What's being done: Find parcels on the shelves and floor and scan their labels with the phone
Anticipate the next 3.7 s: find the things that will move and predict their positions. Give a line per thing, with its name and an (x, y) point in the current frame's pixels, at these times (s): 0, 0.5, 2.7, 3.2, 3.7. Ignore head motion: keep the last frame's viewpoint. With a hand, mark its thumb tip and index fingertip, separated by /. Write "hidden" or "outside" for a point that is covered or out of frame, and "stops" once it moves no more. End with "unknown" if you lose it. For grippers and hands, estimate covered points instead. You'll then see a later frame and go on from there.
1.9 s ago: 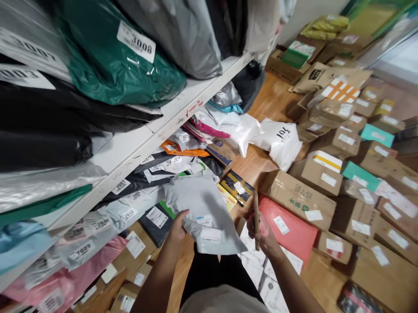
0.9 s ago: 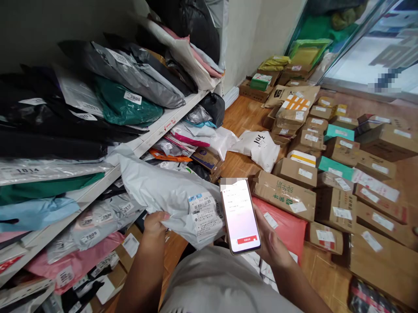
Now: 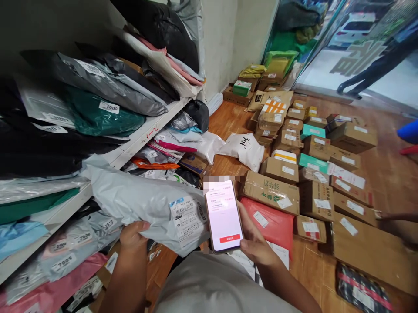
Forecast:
light gray plastic mailer: (149, 204) (149, 203) (143, 209) (173, 205) (197, 202)
smartphone: (223, 214) (221, 214) (220, 221) (222, 221) (255, 223)
left hand: (145, 220)/(142, 197) (143, 220)/(142, 198) (139, 224)/(136, 204) unknown
right hand: (241, 244)/(232, 200) (238, 245)/(228, 198) (225, 249)/(226, 204) (233, 251)/(228, 203) (261, 224)/(261, 214)

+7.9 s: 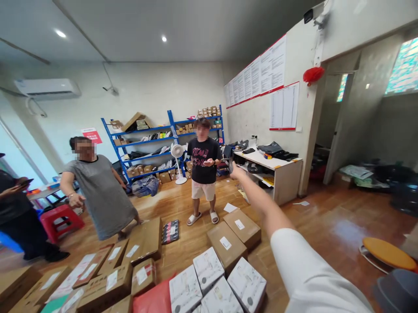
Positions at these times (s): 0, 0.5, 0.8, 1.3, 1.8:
smartphone: (231, 165) outside outside outside outside
right hand: (228, 172)/(230, 170) outside outside outside outside

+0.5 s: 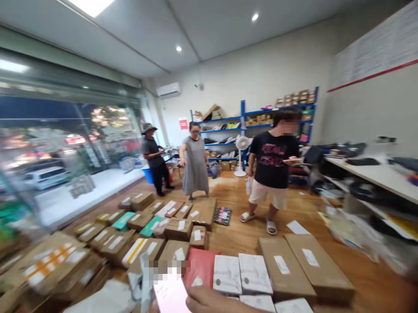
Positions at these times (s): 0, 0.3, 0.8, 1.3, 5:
smartphone: (172, 294) (168, 307) outside outside hidden
right hand: (184, 304)/(181, 307) outside/(171, 302) (207, 291)/(194, 303) (184, 297)/(175, 309) unknown

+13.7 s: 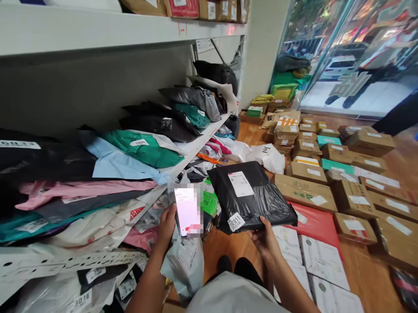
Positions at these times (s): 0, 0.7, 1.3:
light gray plastic mailer: hidden (194, 214) (210, 191)
black plastic parcel labeled 2011: (250, 196) (241, 170) (246, 180)
right hand: (259, 217)/(259, 213) (250, 182)/(250, 181) (251, 185)/(250, 186)

